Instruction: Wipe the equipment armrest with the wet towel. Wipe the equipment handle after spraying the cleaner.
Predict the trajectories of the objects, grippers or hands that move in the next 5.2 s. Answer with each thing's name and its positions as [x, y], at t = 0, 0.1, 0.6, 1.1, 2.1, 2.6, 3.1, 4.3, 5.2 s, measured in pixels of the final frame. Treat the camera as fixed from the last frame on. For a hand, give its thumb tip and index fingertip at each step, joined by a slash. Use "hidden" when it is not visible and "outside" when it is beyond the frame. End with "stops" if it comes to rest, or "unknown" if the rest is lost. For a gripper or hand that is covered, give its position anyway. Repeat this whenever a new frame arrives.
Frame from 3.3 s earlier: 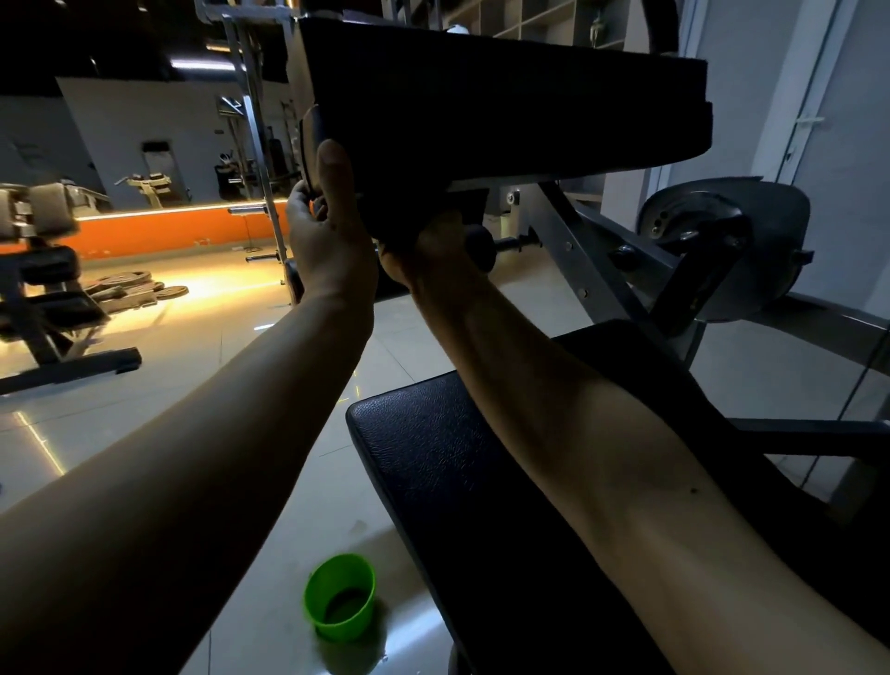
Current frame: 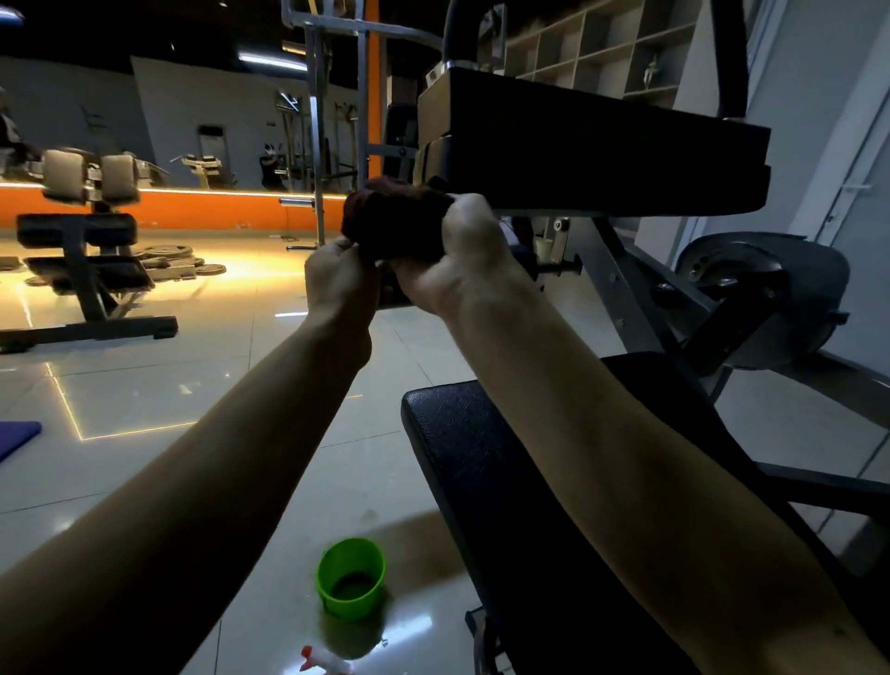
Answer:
dark brown towel: hidden [395, 238] [398, 232] [402, 226] [468, 159] [550, 236] [298, 523] [202, 462] outside
pink spray bottle with white and red nozzle: [323, 665] [323, 665] [323, 665] [323, 665] [323, 665] [323, 665] [323, 665] [256, 515] hidden

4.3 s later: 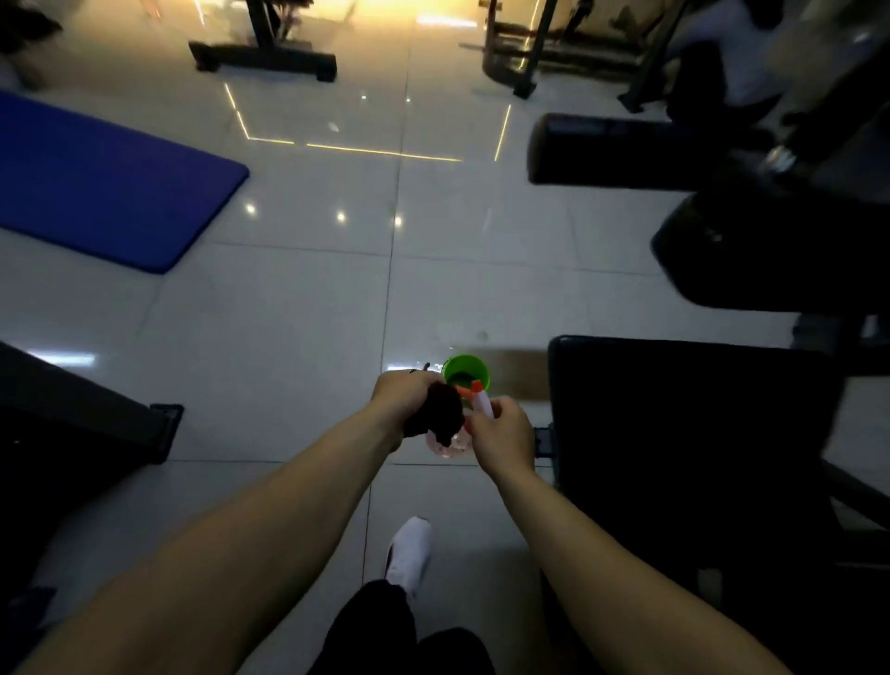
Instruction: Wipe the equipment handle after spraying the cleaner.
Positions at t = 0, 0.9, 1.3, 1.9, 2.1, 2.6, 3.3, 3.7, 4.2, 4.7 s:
dark brown towel: [439, 411] hidden outside outside outside outside outside outside outside outside
pink spray bottle with white and red nozzle: [456, 429] hidden [791, 409] outside outside outside outside stops

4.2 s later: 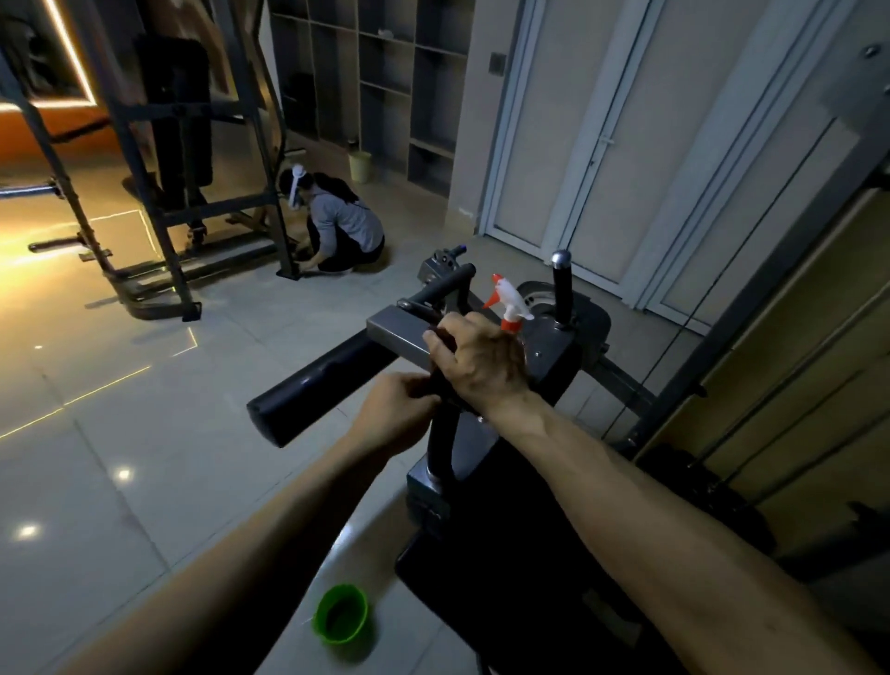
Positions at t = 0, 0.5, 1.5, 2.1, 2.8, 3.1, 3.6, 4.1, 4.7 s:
dark brown towel: [442, 373] [446, 381] [407, 405] [438, 441] [438, 406] [433, 470] [478, 404] [470, 393] [479, 384]
left hand: [436, 399]/[451, 398] [423, 428]/[445, 417] [412, 405]/[404, 361] [440, 459]/[433, 406] [424, 386]/[447, 367] [406, 470]/[431, 450] [479, 437]/[469, 358] [445, 423]/[465, 368] [457, 409]/[441, 383]
right hand: [432, 328]/[449, 337] [458, 353]/[470, 356] [468, 382]/[435, 392] [452, 422]/[461, 401] [457, 433]/[453, 425] [472, 447]/[469, 429] [496, 392]/[508, 363] [462, 402]/[461, 393] [485, 377]/[475, 349]

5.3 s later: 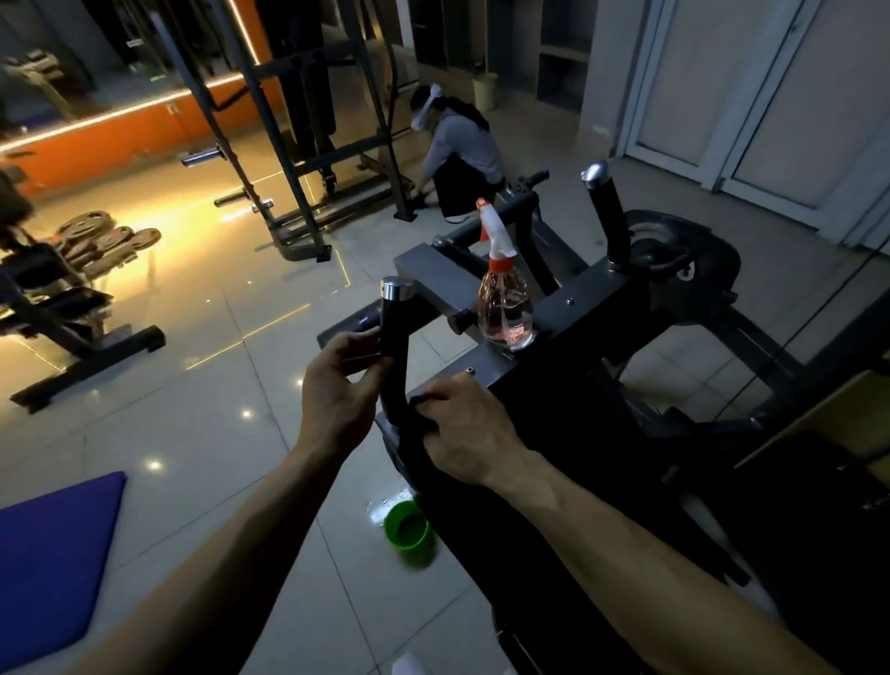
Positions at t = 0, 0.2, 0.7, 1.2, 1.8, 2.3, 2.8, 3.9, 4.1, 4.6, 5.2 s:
dark brown towel: [420, 425] [422, 425] [376, 281] [371, 300] [392, 334] [400, 303] [406, 369] [423, 373] [412, 381] [415, 396] [371, 331]
left hand: [388, 364]/[384, 336] [386, 367]/[382, 335] [361, 382]/[383, 347] [365, 380]/[384, 361] [350, 397]/[378, 372] [356, 375]/[388, 356] [370, 395]/[385, 374] [382, 283]/[400, 273] [377, 282]/[397, 270] [380, 283]/[399, 269] [346, 328]/[363, 308]
right hand: [419, 429]/[410, 407] [431, 437]/[420, 417] [401, 302]/[395, 256] [377, 313]/[416, 267] [367, 305]/[376, 295] [371, 297]/[403, 286] [428, 321]/[455, 345] [372, 353]/[412, 361] [369, 358]/[405, 364] [372, 395]/[427, 395] [371, 310]/[420, 283]

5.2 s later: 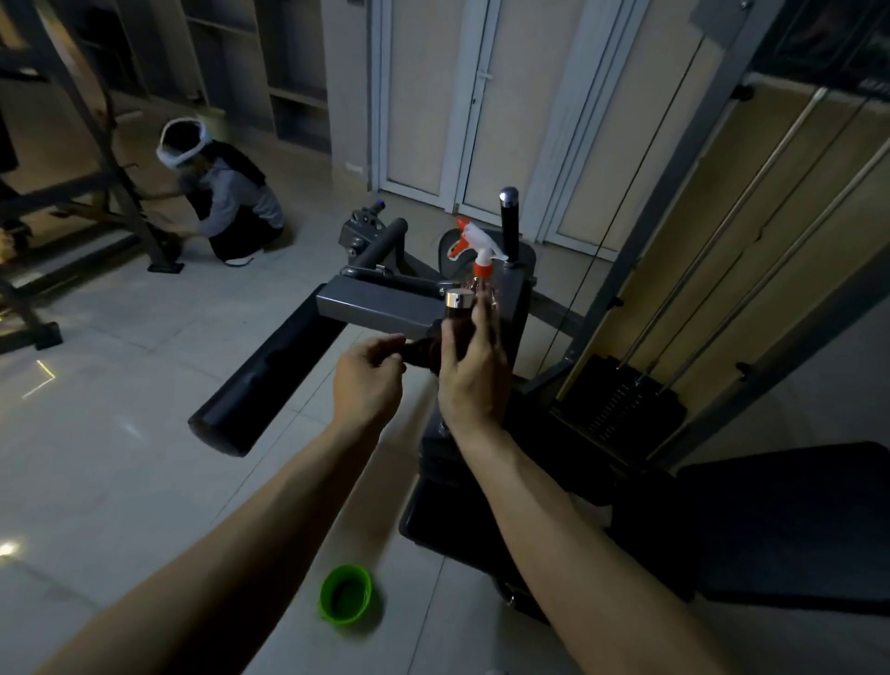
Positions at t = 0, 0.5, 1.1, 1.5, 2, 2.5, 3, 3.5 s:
dark brown towel: [434, 348] [524, 363] [487, 298] [492, 290] [511, 272] [497, 264] [461, 214] [469, 187]
pink spray bottle with white and red nozzle: [481, 278] [481, 278] [482, 278] [505, 287] [585, 320] [574, 298] [523, 263] [499, 284]
left hand: [394, 356]/[401, 333] [536, 361]/[548, 373] [484, 291]/[477, 297] [483, 279]/[489, 284] [502, 258]/[510, 267] [490, 247]/[493, 255] [465, 197]/[458, 204] [475, 170]/[457, 170]
right hand: [447, 324]/[482, 290] [553, 321]/[533, 343] [492, 277]/[494, 257] [487, 260]/[482, 249] [566, 282]/[560, 282] [550, 254]/[554, 267] [516, 225]/[508, 215] [486, 272]/[481, 213]

